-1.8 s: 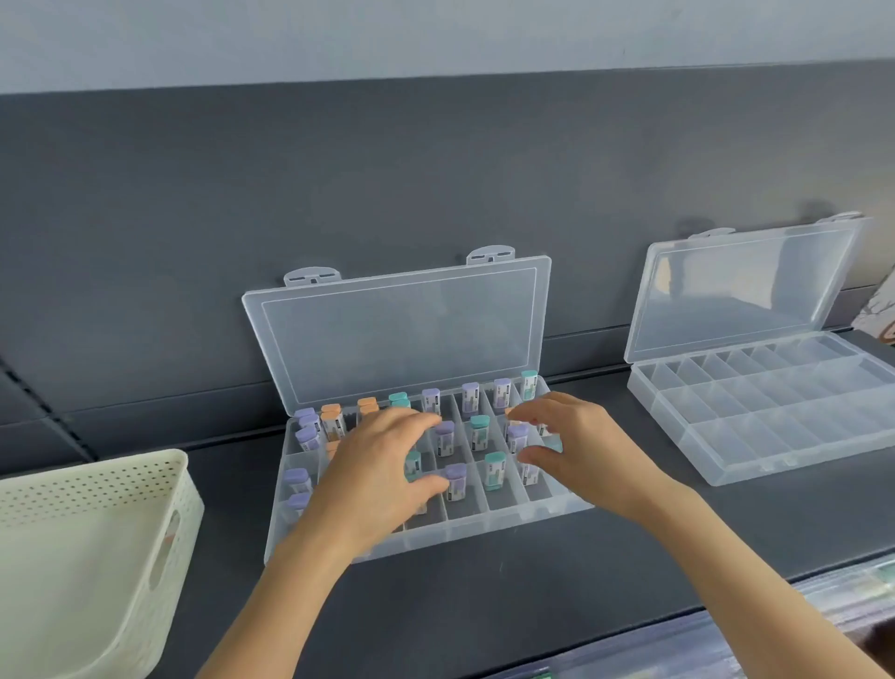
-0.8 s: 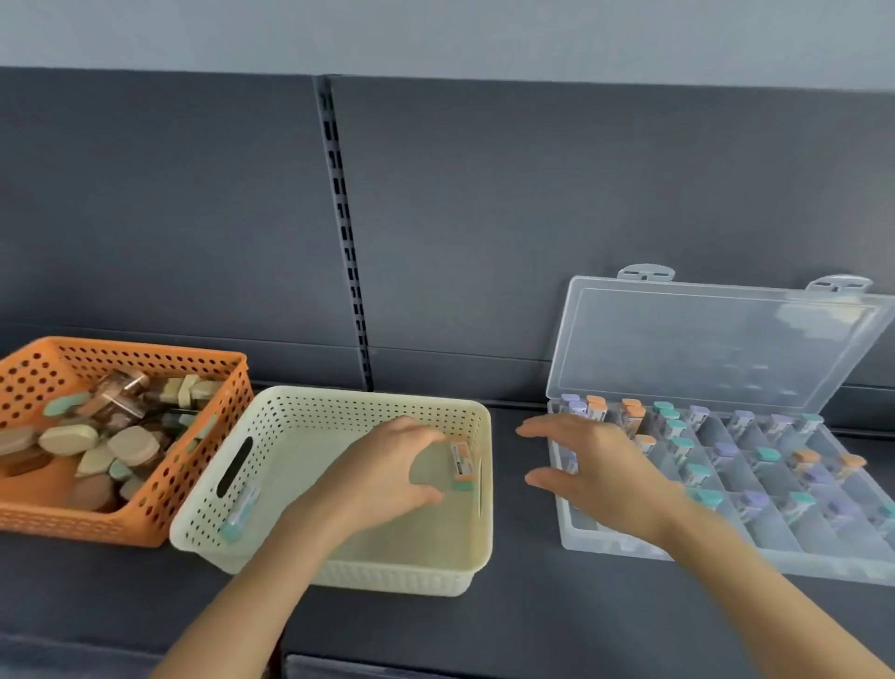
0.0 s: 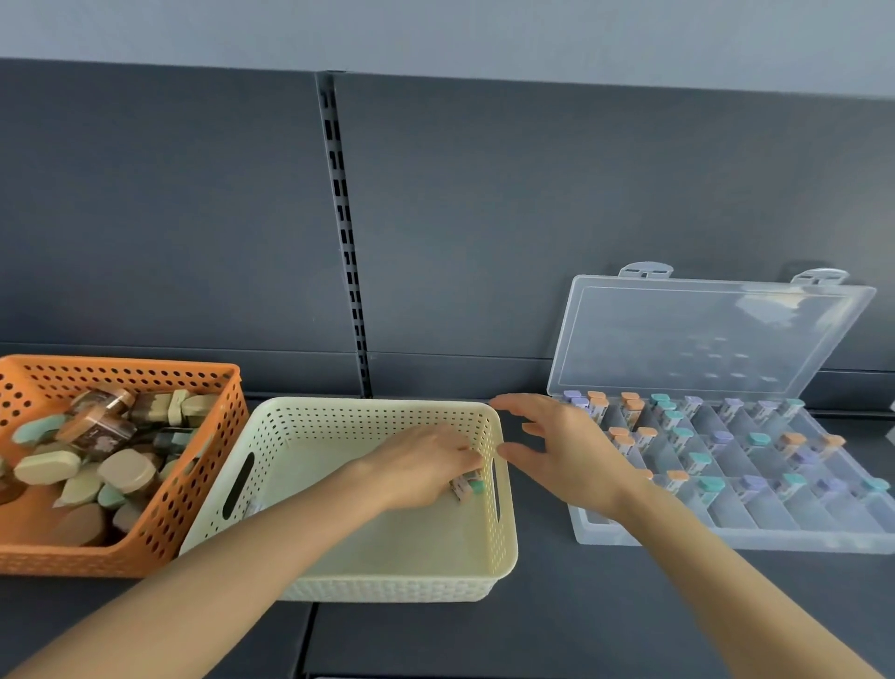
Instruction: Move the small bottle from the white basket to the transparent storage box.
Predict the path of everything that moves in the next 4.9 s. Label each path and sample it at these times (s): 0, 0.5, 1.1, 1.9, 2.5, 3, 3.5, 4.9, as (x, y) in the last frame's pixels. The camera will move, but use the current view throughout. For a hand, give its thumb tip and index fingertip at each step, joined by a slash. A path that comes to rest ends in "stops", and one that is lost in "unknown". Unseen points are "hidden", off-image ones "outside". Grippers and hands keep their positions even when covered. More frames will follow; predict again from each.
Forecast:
small teal-capped bottle: (252, 529) (252, 529) (252, 529) (249, 524) (285, 534) (398, 440) (667, 425) (860, 505)
small orange-capped bottle: (460, 487) (453, 497) (336, 447) (215, 436) (234, 436) (360, 412) (586, 393) (812, 460)
small teal-capped bottle: (475, 484) (451, 483) (329, 435) (198, 443) (216, 442) (341, 414) (555, 394) (768, 462)
left hand: (447, 465)/(471, 461) (450, 501)/(449, 477) (342, 448)/(338, 436) (232, 446)/(224, 419) (251, 444)/(245, 419) (367, 422)/(366, 404) (577, 404)/(581, 389) (803, 469)/(789, 441)
right hand: (497, 442)/(485, 396) (496, 446)/(481, 403) (415, 467)/(395, 436) (219, 564)/(254, 521) (299, 529)/(289, 519) (407, 430)/(412, 423) (659, 423)/(659, 414) (843, 506)/(831, 496)

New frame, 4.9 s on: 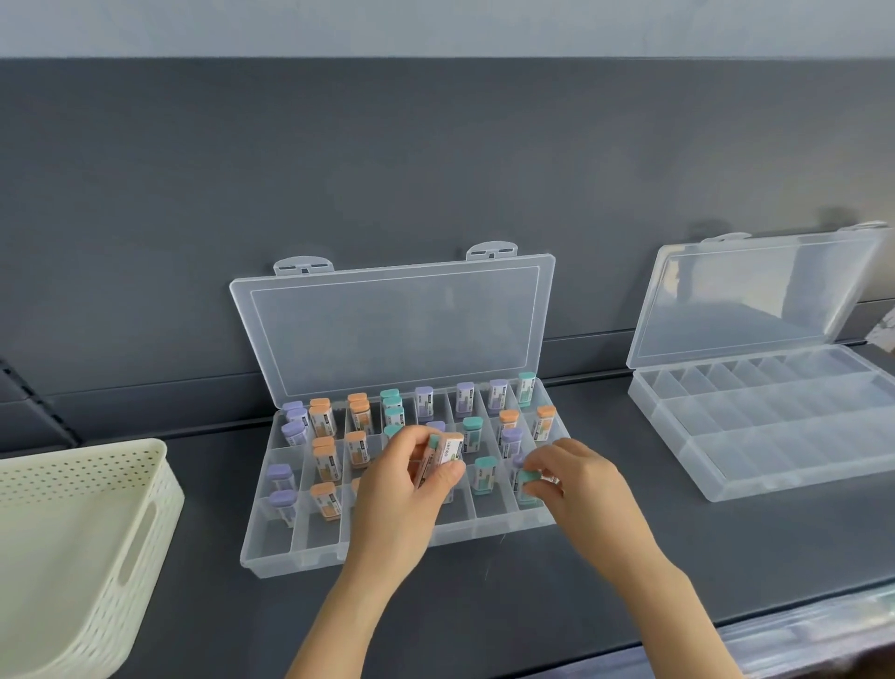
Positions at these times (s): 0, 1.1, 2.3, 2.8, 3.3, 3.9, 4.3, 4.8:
small orange-capped bottle: (449, 449) (524, 463) (574, 480) (574, 476) (574, 477) (570, 478) (568, 471) (568, 471)
small teal-capped bottle: (427, 456) (498, 465) (489, 474) (501, 489) (496, 492) (490, 488) stops
left hand: (459, 457)/(450, 430) (531, 475)/(518, 452) (495, 470)/(496, 457) (511, 480)/(508, 463) (501, 472)/(502, 455) (498, 473)/(492, 438) (495, 472)/(486, 427) (457, 465)/(437, 399)
right hand: (532, 481)/(522, 472) (528, 468)/(528, 459) (580, 472)/(570, 460) (581, 442)/(575, 423) (579, 460)/(572, 448) (576, 470)/(567, 464) (565, 471)/(561, 421) (521, 456)/(521, 406)

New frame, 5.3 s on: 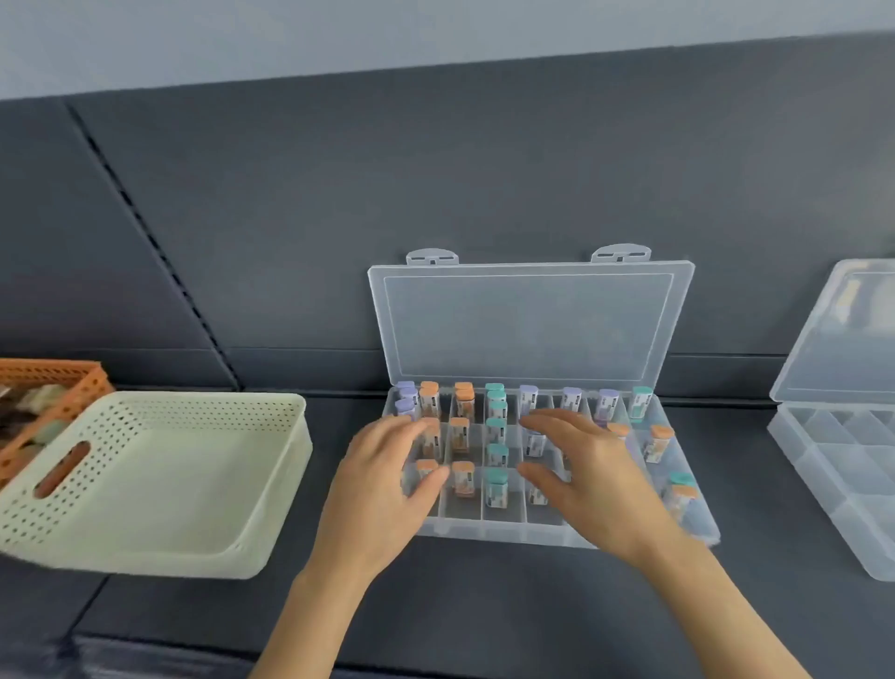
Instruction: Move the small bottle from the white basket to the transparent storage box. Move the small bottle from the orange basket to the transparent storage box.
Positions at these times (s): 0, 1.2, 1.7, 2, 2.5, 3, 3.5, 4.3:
small jar with brown lid: hidden outside outside outside outside outside outside (25, 377)
small smoky jar with tan lid: hidden outside outside outside outside outside outside (3, 431)
left hand: (447, 463)/(433, 422) (98, 450)/(101, 422) outside outside outside outside outside outside
right hand: (520, 464)/(518, 416) (239, 463)/(261, 427) (84, 442)/(107, 404) outside outside outside outside outside/(1, 382)

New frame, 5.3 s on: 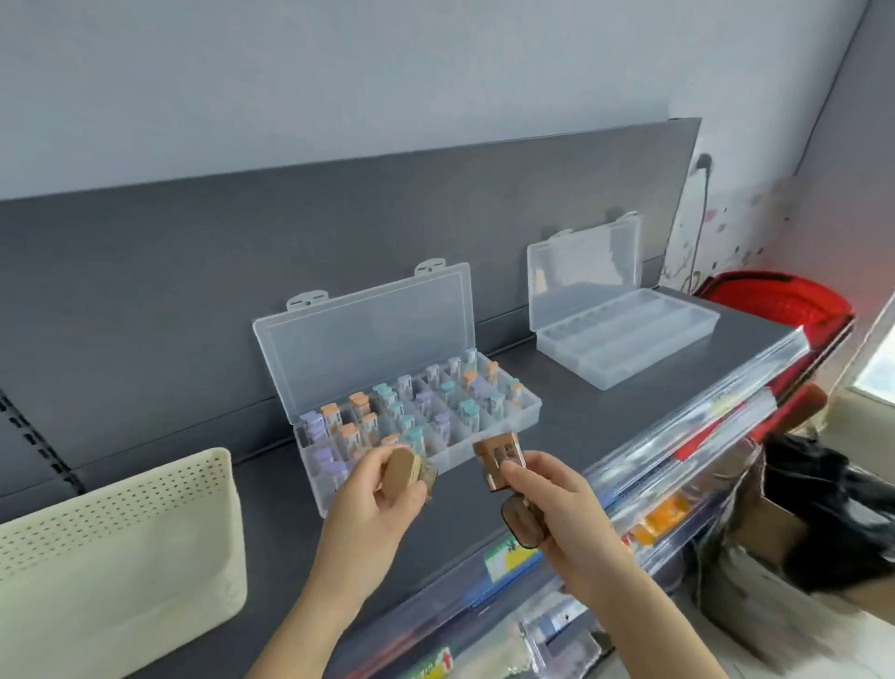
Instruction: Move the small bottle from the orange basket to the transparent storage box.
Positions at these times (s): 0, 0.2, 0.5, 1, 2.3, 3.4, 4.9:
small jar with beige lid: (407, 476) (461, 446) (508, 387) (556, 326) (560, 319) (562, 325) hidden
small jar with brown lid: (499, 459) (546, 444) (579, 393) (608, 320) (634, 290) (627, 294) (575, 313)
small smoky jar with tan lid: (524, 519) (567, 497) (598, 434) (629, 350) (661, 310) (653, 313) (640, 299)
left hand: (426, 480)/(422, 453) (471, 451)/(469, 419) (520, 397)/(518, 372) (561, 335)/(560, 311) (559, 322)/(550, 309) (576, 329)/(551, 329) (590, 323)/(572, 307)
right hand: (500, 466)/(489, 469) (545, 451)/(534, 458) (579, 395)/(571, 404) (611, 321)/(605, 324) (638, 292)/(634, 291) (630, 296)/(627, 295) (628, 295)/(627, 296)

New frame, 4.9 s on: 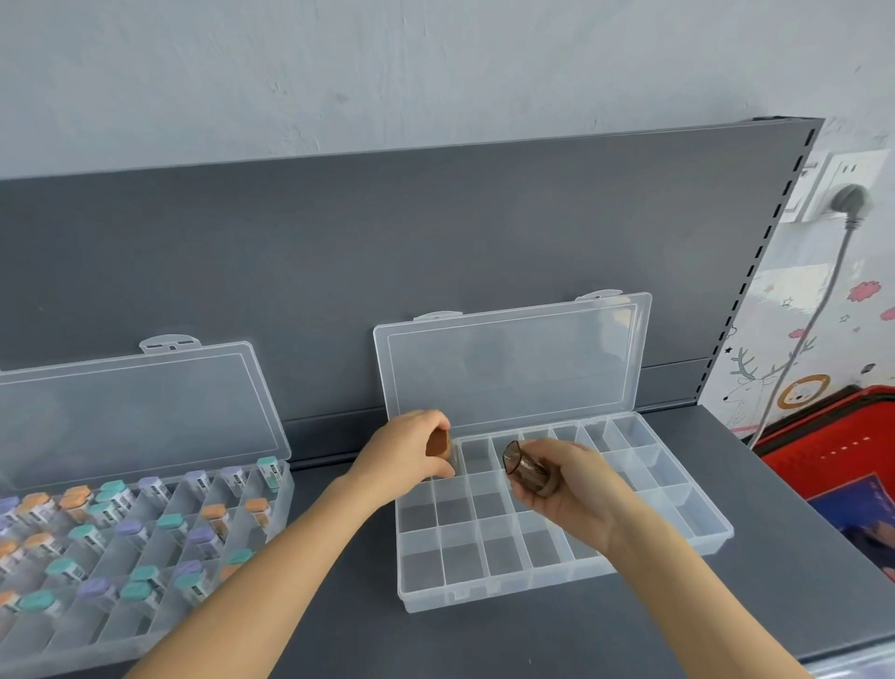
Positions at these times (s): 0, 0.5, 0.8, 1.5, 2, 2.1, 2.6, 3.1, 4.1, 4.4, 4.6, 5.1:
small jar with brown lid: (439, 445) (443, 460) (444, 463) (444, 463) (444, 463) (444, 463) (444, 463) (444, 463) hidden hidden hidden hidden
small smoky jar with tan lid: (529, 468) (527, 449) (490, 439) (479, 455) (479, 459) (481, 457) (481, 457) (481, 457) hidden hidden hidden hidden
left hand: (457, 469)/(449, 430) (460, 477)/(458, 436) (443, 480)/(436, 424) (423, 487)/(421, 455) (417, 482)/(422, 444) (417, 482)/(420, 441) (340, 517)/(325, 457) outside outside outside outside outside
right hand: (516, 451)/(511, 453) (521, 441)/(523, 435) (492, 448)/(501, 408) (473, 463)/(478, 462) (517, 463)/(482, 463) (518, 463)/(478, 456) (394, 493)/(386, 457) outside/(0, 613) outside outside outside outside

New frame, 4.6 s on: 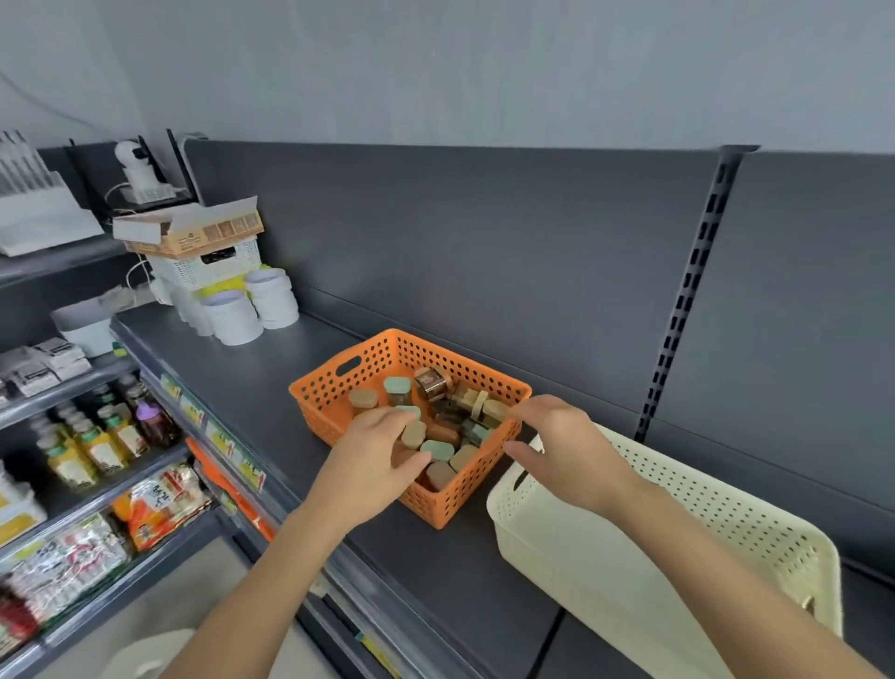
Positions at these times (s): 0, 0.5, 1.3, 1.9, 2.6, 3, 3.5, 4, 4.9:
small jar with brown lid: (432, 382) (434, 378) (439, 382) (434, 372) (424, 373) (427, 374) (433, 367) (497, 393) outside
pair of small beige-lidded jars: (478, 403) (478, 403) (478, 405) (479, 400) (477, 400) (481, 359) (474, 369) (552, 438) hidden
left hand: (428, 447)/(418, 405) (428, 380)/(438, 344) (423, 388)/(450, 349) (426, 381)/(441, 334) (416, 383)/(430, 335) (418, 383)/(434, 340) (423, 377)/(439, 334) (489, 404)/(513, 364) unknown
right hand: (505, 433)/(497, 400) (483, 395)/(480, 390) (487, 412)/(476, 392) (493, 368)/(488, 379) (462, 402)/(478, 397) (472, 343)/(463, 349) (454, 344)/(454, 355) (531, 410)/(552, 417) unknown

